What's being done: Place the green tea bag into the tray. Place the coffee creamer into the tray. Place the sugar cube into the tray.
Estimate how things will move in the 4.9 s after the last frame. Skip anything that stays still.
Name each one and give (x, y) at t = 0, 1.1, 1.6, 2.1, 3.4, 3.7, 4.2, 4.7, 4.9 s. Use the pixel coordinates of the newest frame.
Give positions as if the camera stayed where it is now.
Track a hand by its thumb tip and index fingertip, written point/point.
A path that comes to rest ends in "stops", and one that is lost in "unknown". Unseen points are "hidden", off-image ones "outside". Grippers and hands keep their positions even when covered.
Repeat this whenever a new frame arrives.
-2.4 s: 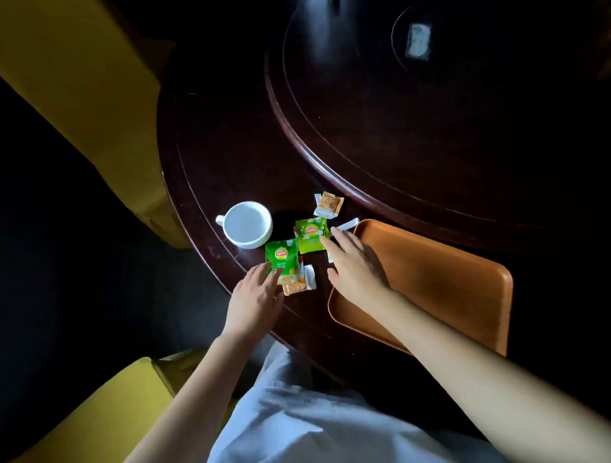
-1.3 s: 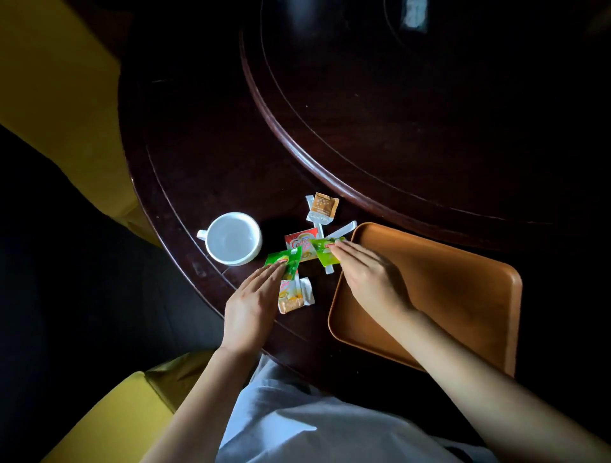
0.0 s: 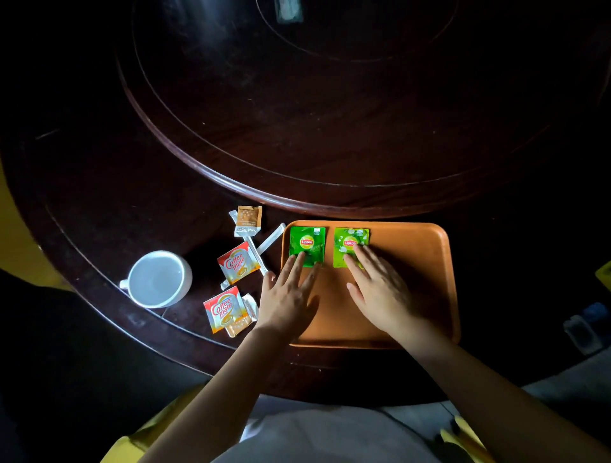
red coffee creamer packet: (225, 309) (225, 309) (223, 308) (232, 294) (312, 287) (312, 286) (307, 289) stops
red coffee creamer packet: (239, 262) (239, 262) (237, 266) (262, 265) (354, 286) stops
left hand: (318, 293)/(318, 259) (216, 331)/(213, 303) (223, 333)/(223, 311) (222, 316)/(224, 291) (323, 333)/(322, 303) (322, 332)/(320, 303) (298, 331)/(292, 300) (237, 335)/(226, 310) (242, 345)/(231, 315)
right hand: (350, 288)/(350, 258) (271, 283)/(253, 259) (259, 278)/(242, 269) (283, 267)/(271, 259) (357, 319)/(352, 295) (353, 315)/(349, 294) (336, 307)/(334, 288) (280, 263)/(270, 238) (257, 232)/(242, 212)

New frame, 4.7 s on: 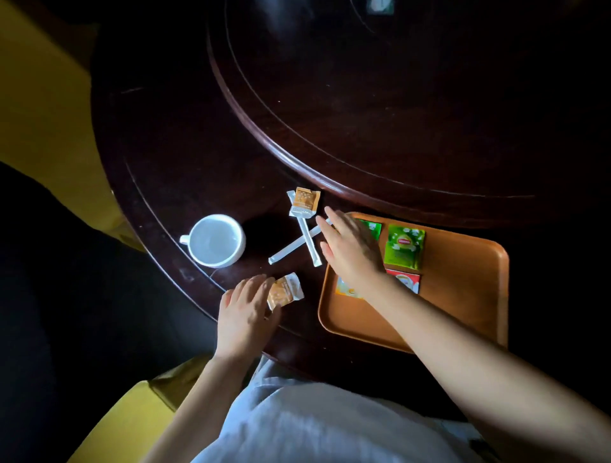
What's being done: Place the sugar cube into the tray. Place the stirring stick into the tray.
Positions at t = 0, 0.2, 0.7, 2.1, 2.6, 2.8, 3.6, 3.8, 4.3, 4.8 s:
brown sugar cube packet: (284, 291) (283, 290) (282, 288) (350, 315) stops
brown sugar cube packet: (305, 201) (300, 199) (303, 196) (407, 328) (399, 328) stops
white wrapped stirring stick: (301, 241) (301, 241) (301, 241) (301, 241) (301, 241) (301, 241) (301, 239) (300, 240) (297, 233) (425, 288)
white wrapped stirring stick: (305, 228) (305, 228) (305, 228) (305, 228) (305, 228) (305, 228) (301, 223) (301, 223) (331, 227) (453, 288)
left hand: (277, 310)/(271, 284) (279, 320)/(273, 289) (272, 301)/(277, 289) (356, 364)/(358, 331) (352, 364)/(353, 331) (348, 355)/(350, 321) (286, 259)/(283, 251) (283, 251)/(284, 249) (283, 259)/(285, 258) (409, 300)/(410, 298)
right hand: (329, 250)/(325, 224) (312, 215)/(301, 193) (325, 221)/(314, 219) (418, 353)/(403, 331) (400, 365)/(390, 334) (400, 354)/(393, 328) (314, 233)/(314, 231) (313, 237)/(313, 237) (334, 248)/(336, 249) (449, 309)/(449, 311)

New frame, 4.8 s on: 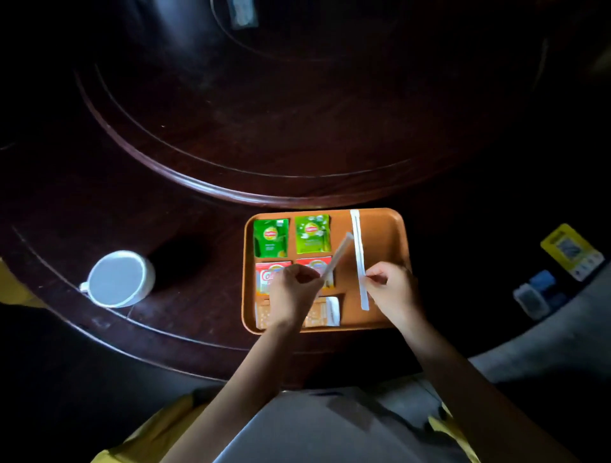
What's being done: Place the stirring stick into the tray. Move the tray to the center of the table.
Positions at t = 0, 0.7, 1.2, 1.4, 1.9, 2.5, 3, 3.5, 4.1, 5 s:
white wrapped stirring stick: (331, 266) (364, 269) (358, 270) (357, 270) (352, 272) (338, 133) stops
white wrapped stirring stick: (360, 260) (388, 273) (383, 270) (381, 268) (379, 269) (363, 131) stops
orange-brown tray: (327, 270) (327, 270) (327, 270) (327, 270) (327, 270) (327, 270) (331, 271) (332, 274) (322, 193) (316, 129)
left hand: (322, 282)/(321, 280) (364, 288)/(354, 263) (374, 307)/(364, 259) (375, 300)/(363, 260) (367, 305)/(360, 264) (282, 272)/(268, 251) (254, 282)/(255, 270) (235, 294)/(240, 272) (222, 203)/(226, 187) (236, 135)/(239, 119)
right hand: (362, 279)/(361, 281) (395, 284)/(395, 267) (389, 314)/(386, 274) (387, 309)/(384, 271) (385, 303)/(383, 266) (412, 274)/(420, 253) (406, 265)/(406, 263) (410, 266)/(414, 259) (412, 189)/(408, 180) (390, 128)/(391, 123)

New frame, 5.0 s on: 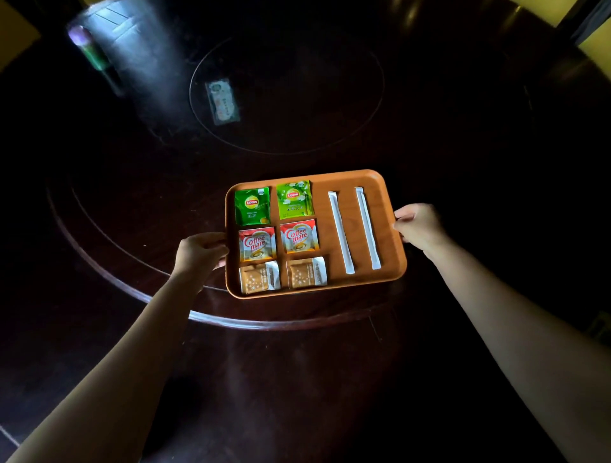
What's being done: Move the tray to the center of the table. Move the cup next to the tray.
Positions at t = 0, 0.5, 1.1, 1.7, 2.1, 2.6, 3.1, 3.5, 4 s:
white cup: (96, 462) (96, 462) (96, 462) (96, 462) (110, 448) (115, 442) (124, 346) (160, 255) (182, 237)
left hand: (226, 250)/(228, 230) (223, 255)/(225, 239) (207, 328)/(207, 337) outside outside outside (71, 369)/(77, 380) (118, 262)/(116, 271) (146, 242)/(147, 251)
right hand: (393, 224)/(393, 217) (389, 226)/(388, 220) (366, 276)/(362, 279) (267, 417)/(255, 383) (246, 407)/(240, 368) (247, 406)/(233, 365) stops

